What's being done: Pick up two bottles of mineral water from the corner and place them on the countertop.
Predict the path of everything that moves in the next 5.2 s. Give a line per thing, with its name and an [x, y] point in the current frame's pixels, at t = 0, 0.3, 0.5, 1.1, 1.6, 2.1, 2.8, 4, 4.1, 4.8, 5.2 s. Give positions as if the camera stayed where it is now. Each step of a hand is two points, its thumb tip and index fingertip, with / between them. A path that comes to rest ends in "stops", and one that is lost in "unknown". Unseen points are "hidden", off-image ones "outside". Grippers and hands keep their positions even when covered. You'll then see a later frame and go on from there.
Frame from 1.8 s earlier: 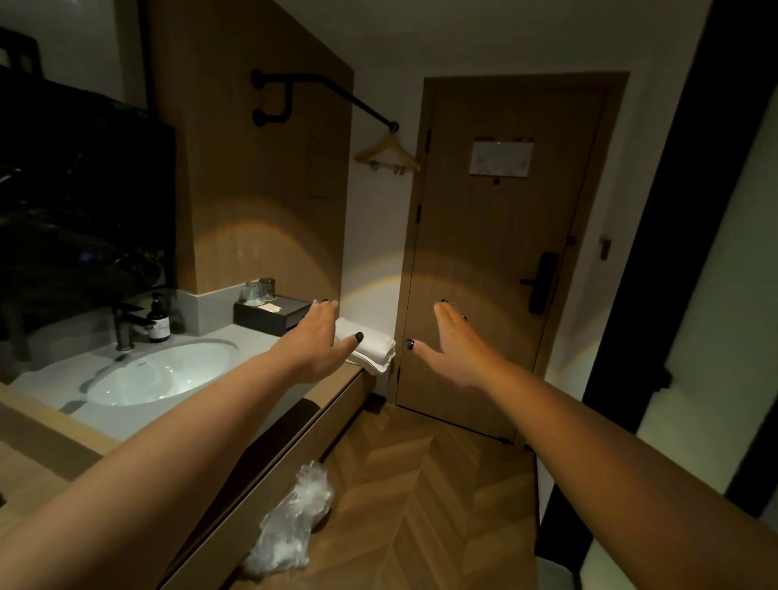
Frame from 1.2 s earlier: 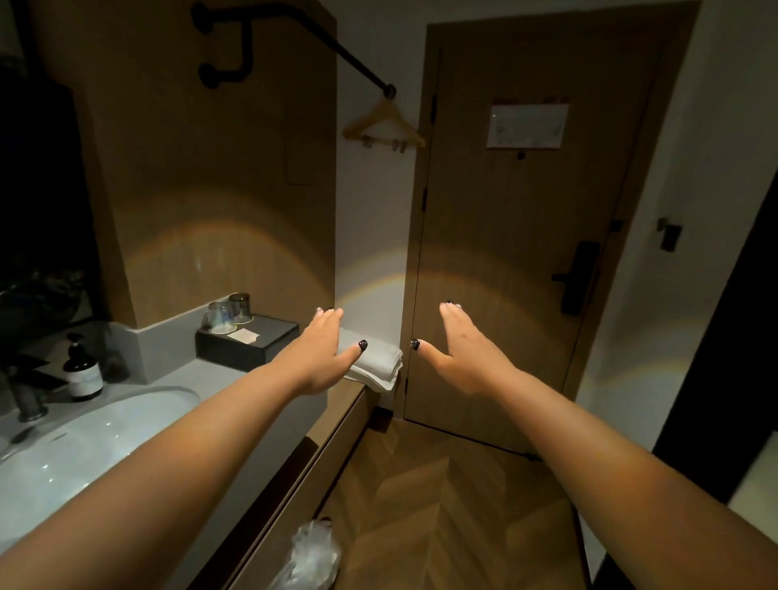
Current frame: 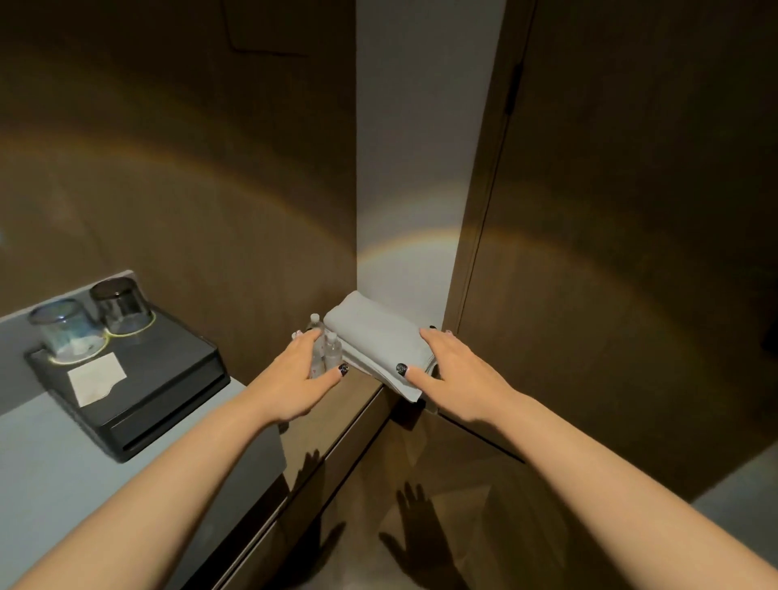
clear water bottle with white cap: hidden hidden [313, 352] [313, 352] [313, 352] [310, 351] [292, 334] [288, 365] [285, 363] [298, 295] [332, 249]
clear water bottle with white cap: [297, 337] [297, 337] [297, 337] [297, 337] [297, 337] [297, 337] [297, 337] [296, 346] [299, 343] [316, 247] [345, 212]
left hand: [346, 365]/[323, 322] [344, 325]/[329, 295] [346, 306]/[332, 288] [322, 319]/[306, 320] [303, 339]/[301, 337] [305, 346]/[303, 347] [264, 314]/[275, 312] [282, 350]/[282, 355] [277, 346]/[274, 354] [285, 283]/[289, 288] [320, 243]/[332, 235]
right hand: [403, 363]/[420, 323] [389, 316]/[400, 293] [389, 296]/[394, 285] [359, 289]/[358, 296] [350, 321]/[345, 316] [342, 333]/[344, 320] [301, 346]/[302, 339] [293, 349]/[290, 339] [295, 341]/[295, 335] [308, 227]/[312, 229] [332, 202]/[332, 200]

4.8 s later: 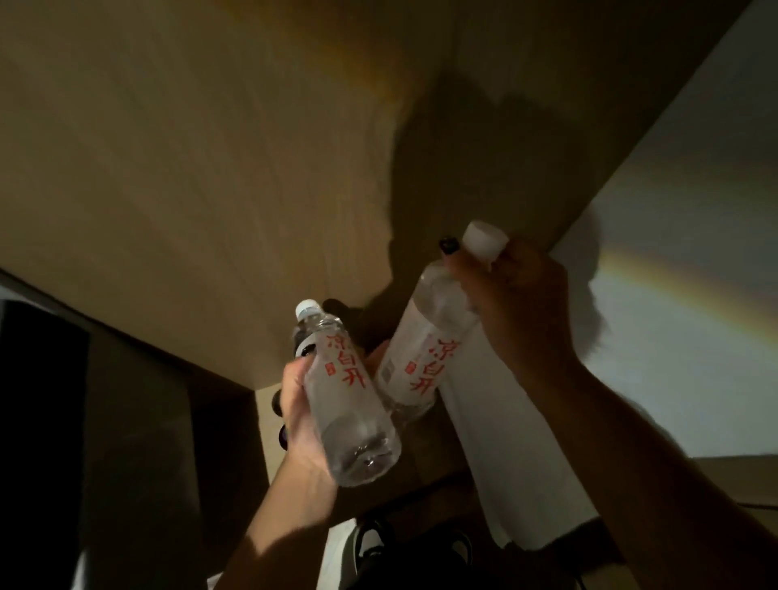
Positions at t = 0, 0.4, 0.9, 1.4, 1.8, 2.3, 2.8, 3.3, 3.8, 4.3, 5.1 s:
clear water bottle with white cap: [344, 395] [447, 405] [620, 470] outside outside hidden hidden hidden hidden hidden hidden
clear water bottle with white cap: [434, 328] [620, 326] outside outside outside hidden hidden hidden hidden hidden hidden
left hand: [327, 356]/[337, 361] [442, 346]/[488, 373] [670, 402]/[688, 397] outside unknown
right hand: [444, 248]/[459, 247] [576, 254]/[584, 206] outside/[686, 307] [579, 533]/outside outside unknown

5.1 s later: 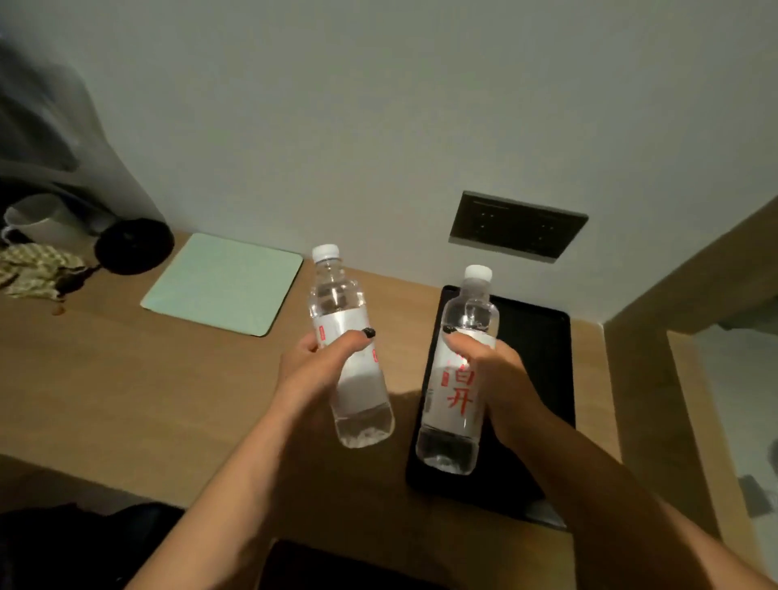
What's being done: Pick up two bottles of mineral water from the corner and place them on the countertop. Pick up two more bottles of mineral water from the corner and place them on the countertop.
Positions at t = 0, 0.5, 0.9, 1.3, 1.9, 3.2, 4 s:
clear water bottle with white cap: [350, 349] [349, 257] [351, 269] [348, 263] [335, 285] hidden hidden
clear water bottle with white cap: [459, 372] [403, 274] [400, 271] [402, 275] [386, 285] hidden hidden
left hand: [371, 336]/[357, 334] [366, 282]/[350, 257] [363, 289]/[347, 262] [366, 287]/[352, 251] [406, 238]/[407, 170] unknown
right hand: [446, 339]/[448, 343] [377, 284]/[413, 261] [378, 287]/[409, 257] [379, 295]/[411, 261] [453, 280]/[512, 230] unknown

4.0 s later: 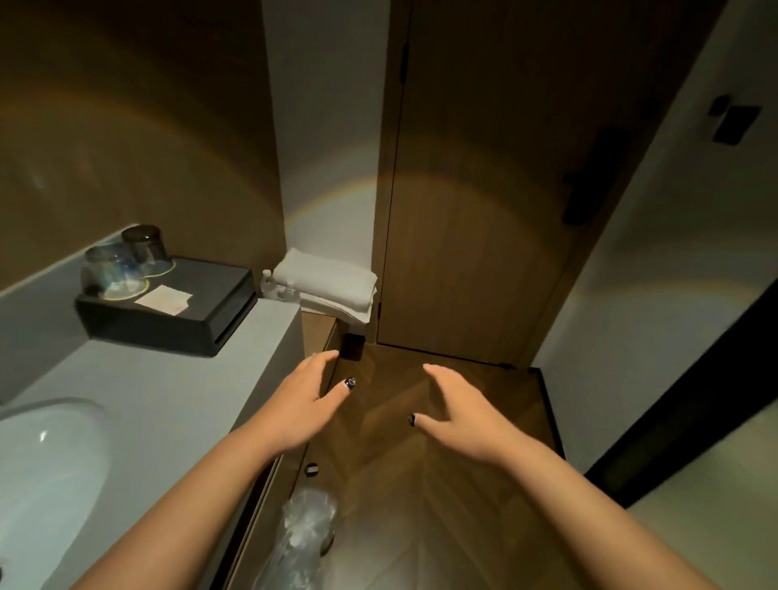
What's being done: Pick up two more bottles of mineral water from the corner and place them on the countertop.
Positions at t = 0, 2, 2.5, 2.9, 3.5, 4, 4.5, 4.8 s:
clear water bottle with white cap: [289, 293] [289, 293] [289, 293] [292, 291] [281, 300] [276, 296] [278, 306] [277, 303]
left hand: [350, 379]/[338, 343] [297, 242]/[295, 239] [293, 272]/[280, 277] [295, 283]/[287, 276] [265, 283]/[266, 282] [258, 280]/[267, 281] [262, 289]/[265, 296] [267, 285]/[266, 290]
right hand: [408, 411]/[422, 354] [310, 231]/[304, 227] [306, 259]/[298, 260] [304, 288]/[296, 285] [295, 298]/[281, 294] [293, 285]/[279, 291] [265, 288]/[258, 282] [269, 283]/[266, 279]

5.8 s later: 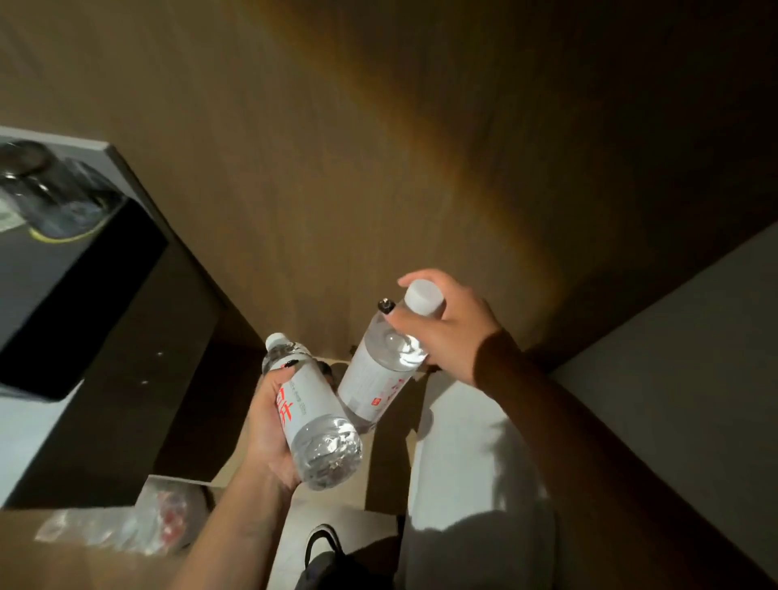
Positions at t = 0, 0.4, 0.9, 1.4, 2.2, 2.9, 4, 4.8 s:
clear water bottle with white cap: [310, 411] [366, 474] [275, 589] outside outside outside outside outside
clear water bottle with white cap: [385, 359] [453, 380] [371, 440] outside outside outside outside outside
left hand: [311, 367]/[325, 371] [359, 419]/[381, 419] [255, 539]/[292, 511] outside outside outside outside outside
right hand: [383, 311]/[392, 281] [439, 316]/[448, 297] [327, 439]/[337, 399] outside outside outside outside outside

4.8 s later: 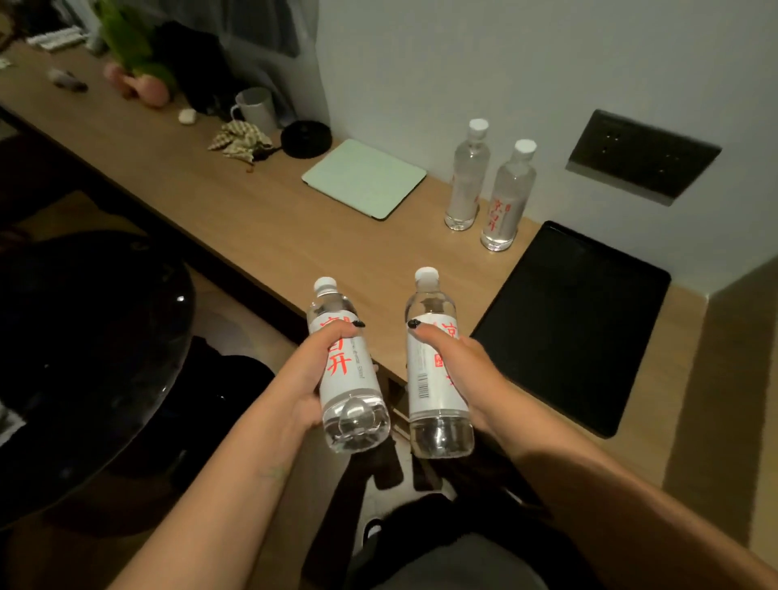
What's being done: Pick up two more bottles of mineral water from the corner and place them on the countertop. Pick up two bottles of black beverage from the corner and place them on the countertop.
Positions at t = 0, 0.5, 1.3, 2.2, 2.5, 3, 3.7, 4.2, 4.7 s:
clear water bottle with white cap: [346, 369] [397, 243] [419, 170] [435, 174] [417, 147] [417, 147] hidden hidden hidden
clear water bottle with white cap: [435, 366] [464, 284] [474, 221] [482, 229] [468, 239] [468, 239] hidden hidden hidden
left hand: [366, 332]/[367, 345] [417, 235]/[414, 246] [444, 198]/[438, 186] [442, 224]/[448, 189] [441, 188]/[446, 145] [539, 185]/[595, 95] unknown
right hand: [410, 330]/[413, 343] [446, 244]/[452, 258] [457, 200]/[499, 204] [453, 220]/[497, 214] [463, 202]/[516, 185] [557, 238]/[661, 202] unknown

